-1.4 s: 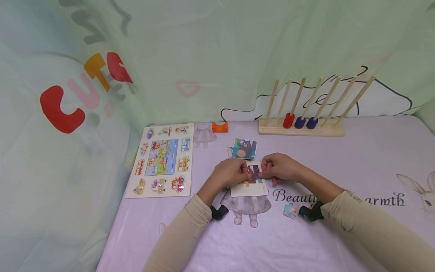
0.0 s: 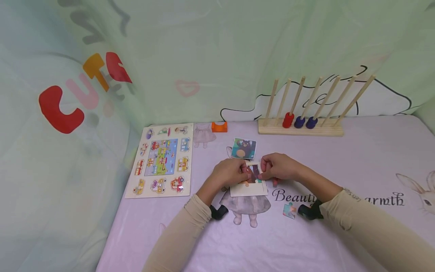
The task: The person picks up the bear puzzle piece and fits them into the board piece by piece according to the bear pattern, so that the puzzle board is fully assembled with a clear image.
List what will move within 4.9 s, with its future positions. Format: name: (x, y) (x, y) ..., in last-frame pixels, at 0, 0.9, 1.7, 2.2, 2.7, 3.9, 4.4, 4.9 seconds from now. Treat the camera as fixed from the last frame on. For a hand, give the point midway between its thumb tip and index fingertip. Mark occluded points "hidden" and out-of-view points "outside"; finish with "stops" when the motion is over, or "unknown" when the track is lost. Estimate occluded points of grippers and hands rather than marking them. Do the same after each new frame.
left hand: (255, 175) (256, 175) (242, 169) stops
right hand: (271, 174) (271, 175) (272, 175) (276, 173) (288, 188) (299, 206) stops

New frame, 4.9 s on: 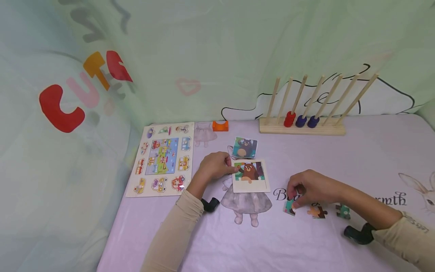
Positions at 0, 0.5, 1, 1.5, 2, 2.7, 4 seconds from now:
teal corner puzzle piece: (290, 207) (288, 204) (283, 195) (276, 184) (270, 181) (260, 178) (241, 180)
right hand: (301, 203) (301, 200) (297, 193) (288, 181) (279, 177) (271, 175) (254, 176)

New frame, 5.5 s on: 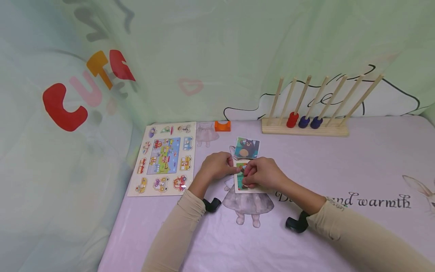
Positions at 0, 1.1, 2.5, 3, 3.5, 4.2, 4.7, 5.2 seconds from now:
orange and brown puzzle piece: (319, 214) (319, 214) (319, 214) (320, 214) (314, 205) (311, 204) (310, 203) (309, 201)
right hand: (254, 179) (259, 183) (298, 190) (318, 204) (317, 200) (320, 203) (320, 201) (320, 198)

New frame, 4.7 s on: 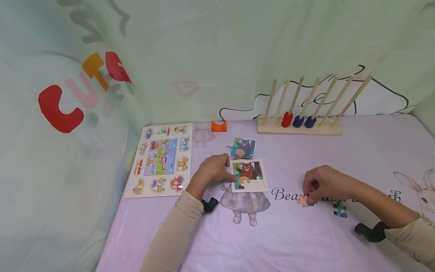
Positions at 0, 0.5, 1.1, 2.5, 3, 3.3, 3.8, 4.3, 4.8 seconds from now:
orange and brown puzzle piece: (305, 200) (304, 199) (285, 185) (250, 182) stops
left hand: (242, 174) (242, 174) (242, 174) (243, 173) (243, 174) (242, 173) (242, 174) (250, 178) (252, 179)
right hand: (315, 198) (314, 195) (297, 184) (264, 180) (261, 180) (261, 181) (262, 181) (264, 179) (264, 179)

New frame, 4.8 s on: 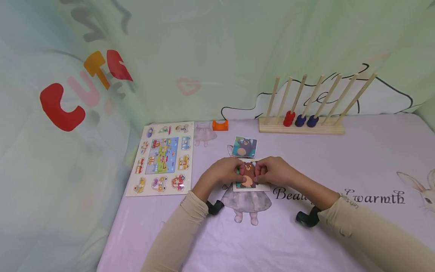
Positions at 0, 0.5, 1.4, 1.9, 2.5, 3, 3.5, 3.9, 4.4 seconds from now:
green spotted puzzle piece: (342, 209) (342, 209) (342, 209) (342, 209) (342, 209) (334, 200) stops
right hand: (266, 178) (266, 178) (272, 178) (302, 186) (337, 198) (339, 195) (340, 197) stops

